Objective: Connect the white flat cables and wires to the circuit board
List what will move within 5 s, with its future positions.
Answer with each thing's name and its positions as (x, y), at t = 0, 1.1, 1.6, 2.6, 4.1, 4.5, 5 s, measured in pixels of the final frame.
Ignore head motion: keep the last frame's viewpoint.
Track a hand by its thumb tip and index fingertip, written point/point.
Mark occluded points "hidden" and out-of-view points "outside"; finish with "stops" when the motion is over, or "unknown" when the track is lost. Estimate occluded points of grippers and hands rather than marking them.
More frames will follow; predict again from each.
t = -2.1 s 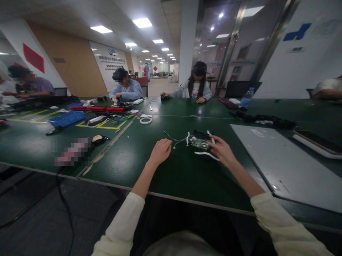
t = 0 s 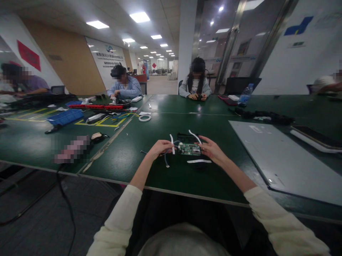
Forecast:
large grey display panel: (286, 159) (286, 159) (285, 160) (267, 154) (240, 148) stops
left hand: (175, 146)/(175, 147) (169, 144)/(169, 147) (174, 143)/(176, 139) (190, 158)/(190, 149) (190, 159)/(190, 149) (193, 159)/(191, 149) (195, 158)/(190, 149)
right hand: (199, 145)/(198, 136) (201, 145)/(200, 139) (240, 143)/(246, 142) (229, 146)/(233, 144) (212, 143)/(217, 140) stops

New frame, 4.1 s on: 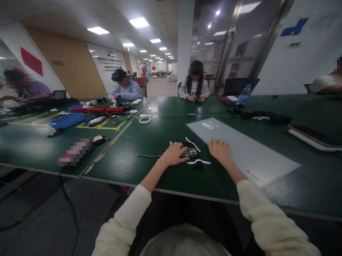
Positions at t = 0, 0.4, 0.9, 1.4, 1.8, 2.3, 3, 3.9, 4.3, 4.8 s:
green circuit board in black frame with wires: (189, 152) (189, 152) (189, 151) (188, 148) (189, 146) (188, 142) (175, 132) (176, 133) (178, 135) (180, 138)
large grey display panel: (237, 148) (236, 148) (236, 147) (228, 148) (220, 153) (213, 154) (214, 153) (214, 151) (214, 151) (210, 151)
white flat cable strip: hidden hidden hidden hidden hidden hidden hidden (199, 146) (221, 134) (221, 133)
left hand: (188, 159)/(188, 149) (192, 159)/(190, 150) (193, 159)/(189, 149) (191, 157)/(189, 144) (191, 156)/(190, 142) (191, 152)/(189, 138) (179, 138)/(172, 127) (179, 139)/(173, 128) (181, 141)/(176, 131) (184, 145)/(179, 134)
right hand: (210, 143)/(215, 140) (209, 142)/(214, 140) (209, 143)/(214, 141) (205, 147)/(208, 142) (201, 153)/(200, 147) (198, 164)/(196, 159) (183, 163)/(181, 153) (202, 149)/(202, 154) (220, 144)/(218, 138) (216, 146)/(221, 135)

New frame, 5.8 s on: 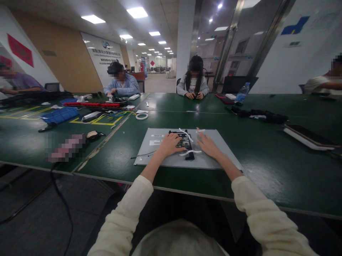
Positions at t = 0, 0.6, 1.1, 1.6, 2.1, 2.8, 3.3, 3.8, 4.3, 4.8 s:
white flat cable strip: (200, 130) (210, 126) (208, 126) (210, 127) (214, 125) (193, 130) (187, 135) (177, 132) (181, 137) (176, 132)
left hand: (186, 149)/(182, 139) (191, 148)/(188, 140) (189, 148)/(186, 140) (190, 146)/(187, 138) (191, 148)/(188, 140) (180, 132)/(179, 126) (185, 136)/(186, 137) (175, 129)/(175, 131) (182, 139)/(181, 141) (179, 135)/(179, 135)
right hand: (198, 141)/(197, 129) (203, 136)/(208, 125) (202, 135)/(203, 126) (202, 136)/(204, 127) (209, 133)/(209, 128) (195, 139)/(191, 134) (193, 143)/(187, 136) (196, 140)/(194, 139) (197, 143)/(195, 140) (201, 141)/(198, 141)

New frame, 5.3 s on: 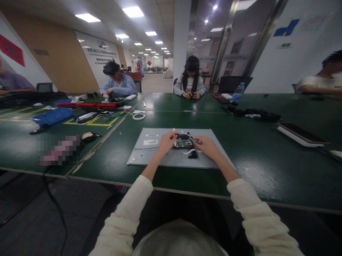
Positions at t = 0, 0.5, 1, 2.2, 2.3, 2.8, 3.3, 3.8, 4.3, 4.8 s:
left hand: (176, 137)/(179, 133) (179, 143)/(181, 142) (176, 137)/(178, 137) (179, 143)/(180, 140) stops
right hand: (195, 143)/(192, 141) (198, 140)/(195, 139) (198, 142)/(195, 142) (196, 139)/(190, 135) (195, 139)/(189, 135) (191, 137)/(183, 134) unknown

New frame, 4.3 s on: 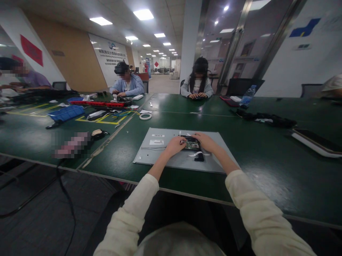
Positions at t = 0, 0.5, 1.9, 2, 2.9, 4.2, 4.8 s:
white flat cable strip: (180, 134) (179, 135) (179, 135) (179, 135) (175, 131) (175, 137) (175, 142)
left hand: (185, 144)/(187, 142) (185, 144)/(187, 143) (185, 144)/(186, 143) (185, 144)/(186, 143) (180, 136)/(183, 134) (175, 136)/(176, 131) (175, 135)/(173, 140)
right hand: (201, 141)/(192, 136) (201, 141)/(191, 136) (210, 150)/(201, 146) (210, 150)/(202, 146) (209, 147)/(204, 146) (178, 147)/(177, 148) (177, 150)/(177, 152)

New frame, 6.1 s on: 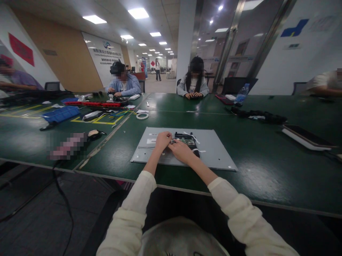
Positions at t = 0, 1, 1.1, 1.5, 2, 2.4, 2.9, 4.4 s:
left hand: (171, 137)/(172, 137) (170, 139)/(172, 136) (171, 138)/(172, 136) (171, 139)/(174, 136) (171, 137)/(172, 132) (171, 134)/(170, 130) (177, 132)/(177, 134) (197, 143)/(199, 144)
right hand: (172, 149)/(169, 148) (170, 154)/(170, 154) (170, 154)/(170, 154) (171, 154)/(170, 155) (170, 155)/(170, 155) (172, 156)/(171, 156) (207, 140)/(205, 143) (199, 142)/(199, 146)

